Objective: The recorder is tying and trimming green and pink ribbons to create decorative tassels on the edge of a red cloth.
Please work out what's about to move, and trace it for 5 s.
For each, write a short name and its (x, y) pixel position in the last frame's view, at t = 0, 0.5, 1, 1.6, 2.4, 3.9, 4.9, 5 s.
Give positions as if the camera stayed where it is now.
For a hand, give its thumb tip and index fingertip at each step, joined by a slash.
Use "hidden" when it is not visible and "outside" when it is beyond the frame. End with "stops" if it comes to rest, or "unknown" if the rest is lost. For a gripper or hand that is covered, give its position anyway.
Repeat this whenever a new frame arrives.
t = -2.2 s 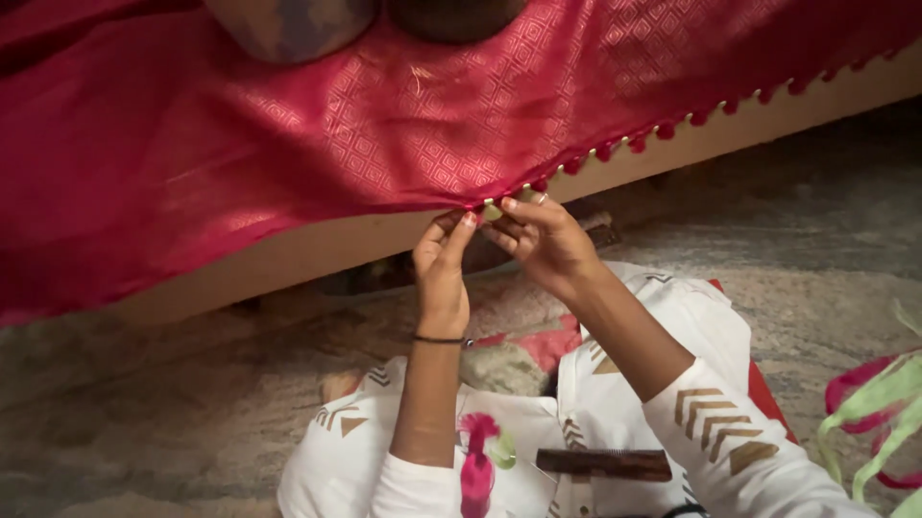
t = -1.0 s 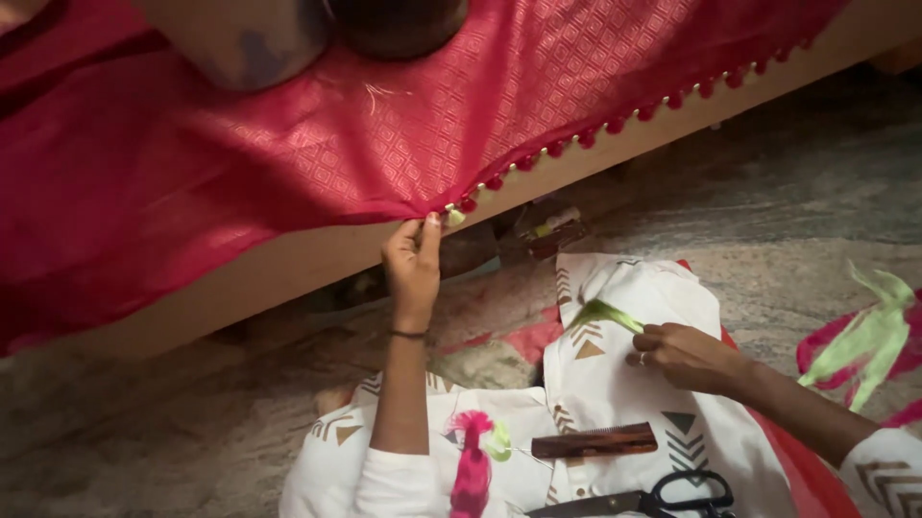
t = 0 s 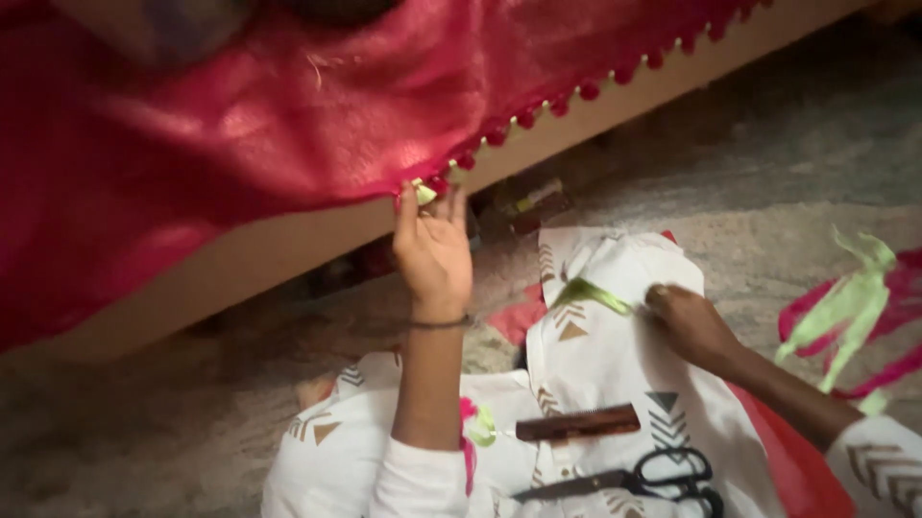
light green thread bundle: (594, 294) (591, 289) (425, 270) (421, 256) (381, 272) (375, 257) (361, 256) (362, 255)
red patterned cloth: (346, 115) (344, 113) (311, 125) (291, 120) (294, 127) (277, 133) (272, 127) (272, 126)
left hand: (407, 194)/(413, 173) (470, 199)/(475, 187) (367, 210)/(365, 221) (359, 206)/(370, 209) (352, 213)/(364, 213) (372, 212)/(387, 208) (353, 197)/(366, 187) (348, 199)/(362, 186)
right hand: (653, 314)/(653, 307) (643, 336)/(638, 334) (413, 241)/(407, 233) (397, 224)/(389, 213) (373, 206)/(365, 189) (354, 148)/(353, 147) (334, 124)/(332, 130) (335, 121)/(335, 124)

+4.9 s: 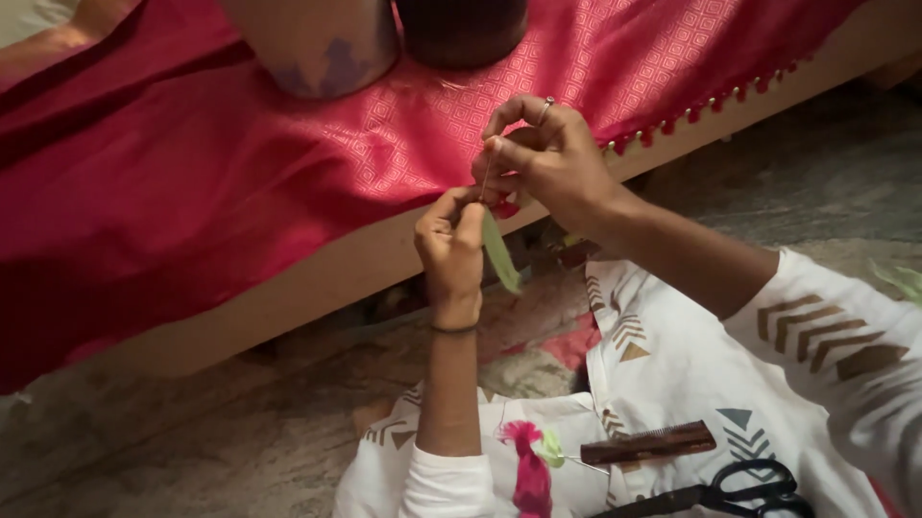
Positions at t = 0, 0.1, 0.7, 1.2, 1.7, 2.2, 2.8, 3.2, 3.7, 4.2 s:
light green thread bundle: (498, 252) (496, 252) (486, 175) (510, 179) (483, 245) (493, 263) (465, 262) (462, 269) (463, 272) (476, 250)
brown comb: (647, 445) (647, 445) (647, 445) (647, 445) (647, 445) (647, 445) (647, 445) (555, 288) (502, 230) (550, 234)
left hand: (475, 205)/(489, 196) (470, 206)/(484, 195) (463, 211)/(482, 203) (481, 223)/(466, 206) (474, 238)/(463, 258) (475, 245)/(464, 225) (454, 223)/(467, 228) (452, 222)/(465, 225) (452, 223)/(463, 225) (466, 228)/(470, 250)
right hand: (491, 136)/(488, 141) (489, 134)/(486, 137) (524, 1)/(519, 14) (565, 56)/(560, 72) (517, 283)/(510, 302) (482, 222)/(473, 233) (577, 388)/(580, 364) (580, 324)/(561, 285) (545, 237)/(513, 216) (551, 229)/(530, 228)

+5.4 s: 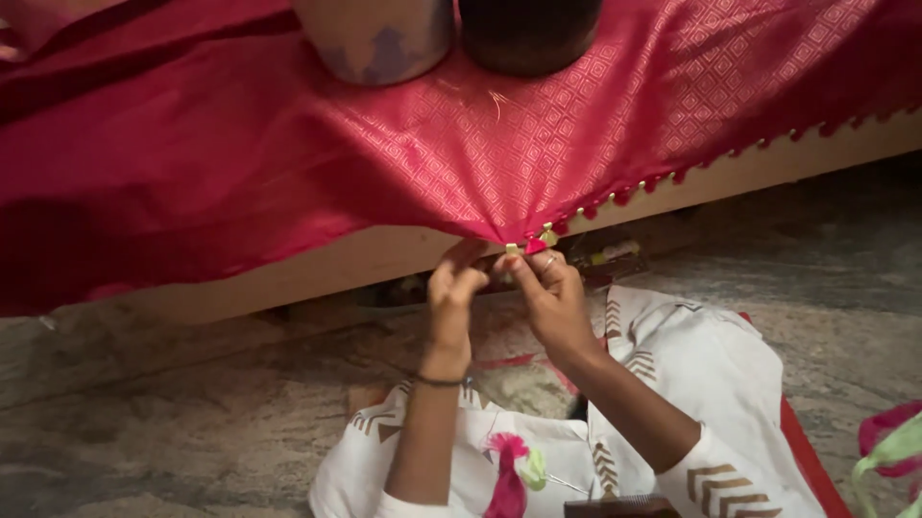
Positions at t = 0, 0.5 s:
light green thread bundle: (507, 268) (504, 299)
left hand: (478, 271)/(487, 251) (504, 257)/(518, 259)

